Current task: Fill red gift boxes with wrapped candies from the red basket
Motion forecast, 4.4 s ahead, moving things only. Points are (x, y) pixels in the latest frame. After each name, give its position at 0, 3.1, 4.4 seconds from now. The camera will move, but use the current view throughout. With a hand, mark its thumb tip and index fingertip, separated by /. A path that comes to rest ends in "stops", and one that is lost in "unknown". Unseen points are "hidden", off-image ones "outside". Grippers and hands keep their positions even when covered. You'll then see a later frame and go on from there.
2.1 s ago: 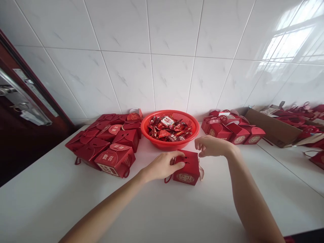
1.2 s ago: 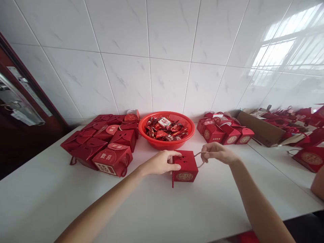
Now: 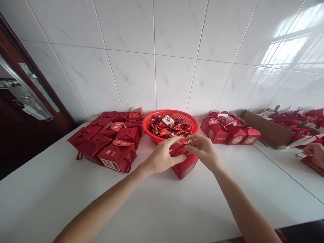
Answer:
red gift box with round gold emblem: (184, 163) (259, 148) (209, 176)
left hand: (186, 157)/(185, 138) (198, 205)/(206, 210) (188, 147)/(186, 145)
right hand: (184, 146)/(184, 142) (250, 150)/(274, 142) (243, 155)/(243, 153)

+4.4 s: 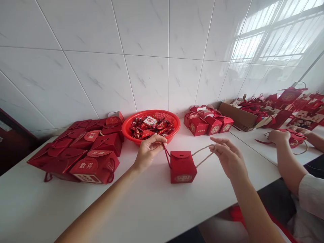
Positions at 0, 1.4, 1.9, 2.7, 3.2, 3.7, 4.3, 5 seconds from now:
red gift box with round gold emblem: (183, 168) (220, 141) (224, 137) (231, 131) stops
red gift box with white label and white interior: (95, 167) (95, 167) (95, 167) (95, 167) (95, 167) (97, 168) (150, 168) (155, 166)
left hand: (167, 145)/(166, 143) (184, 198)/(190, 200) (185, 201)/(192, 203) (187, 203)/(193, 205) (108, 147)/(116, 146) (94, 158)/(101, 152) (144, 150)/(147, 151) (154, 153)/(154, 147)
right hand: (215, 143)/(216, 141) (229, 119)/(228, 115) unknown

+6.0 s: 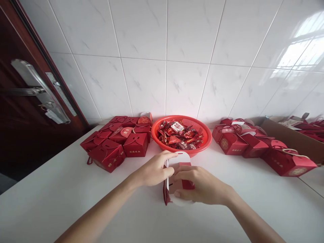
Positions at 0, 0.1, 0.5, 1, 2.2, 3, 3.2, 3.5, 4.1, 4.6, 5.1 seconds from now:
square red candy packet with white label: (177, 127) (177, 127) (177, 127) (177, 127) (177, 127) (177, 127) (182, 126) (188, 131) (205, 145) (225, 163) (222, 163)
left hand: (170, 168)/(181, 153) (169, 169)/(180, 153) (162, 179)/(177, 152) (160, 189)/(177, 157) (168, 144)/(168, 138) (169, 124)/(167, 126) (172, 123)/(171, 124) (178, 125)/(177, 125) (190, 129)/(190, 128) (201, 137)/(205, 135) (171, 127)/(174, 124)
right hand: (177, 195)/(170, 192) (177, 195)/(170, 186) (189, 192)/(190, 164) (192, 194)/(191, 170) (208, 163)/(204, 159) (207, 163)/(204, 163) (207, 164)/(204, 163) (208, 163)/(204, 162) (212, 160)/(210, 155) (220, 156)/(214, 152) (218, 156)/(212, 158)

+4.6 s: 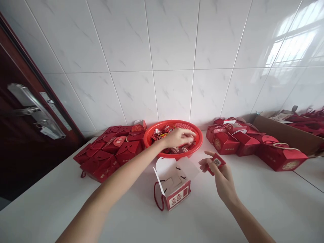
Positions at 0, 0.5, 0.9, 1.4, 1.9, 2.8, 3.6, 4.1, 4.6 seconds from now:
left hand: (190, 140)/(195, 137) (164, 133)/(168, 130) (164, 129)/(167, 125) (164, 131)/(168, 129) (172, 140)/(172, 131) (176, 127)/(178, 126) (170, 151)/(170, 143) (169, 143)/(171, 141) (164, 136)/(170, 130)
right hand: (208, 158)/(204, 154) (206, 157)/(203, 160) (205, 158)/(202, 161) (205, 159)/(201, 162) (203, 159)/(200, 163) stops

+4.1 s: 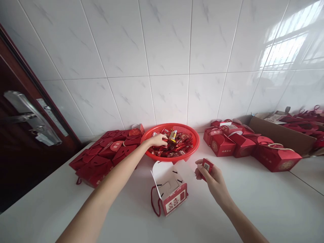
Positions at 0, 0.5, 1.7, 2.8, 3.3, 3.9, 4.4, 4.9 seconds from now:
left hand: (166, 146)/(168, 144) (161, 140)/(167, 133) unknown

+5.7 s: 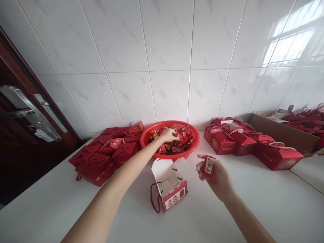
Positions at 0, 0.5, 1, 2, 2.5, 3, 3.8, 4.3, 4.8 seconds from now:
square red candy packet with white label: (209, 167) (205, 165) (206, 162) (210, 161) stops
red candy packet with black lettering: hidden (181, 139) (190, 151) (202, 162) stops
left hand: (179, 139)/(176, 139) (183, 136)/(178, 137) (190, 151)/(193, 148) (160, 145)/(160, 144) (158, 152)/(159, 148) (159, 152)/(160, 148) (163, 146)/(161, 146) (169, 137)/(169, 134) (166, 141)/(168, 131)
right hand: (209, 158)/(199, 157) (205, 156)/(195, 152) (207, 154)/(198, 151) (204, 158)/(200, 159) stops

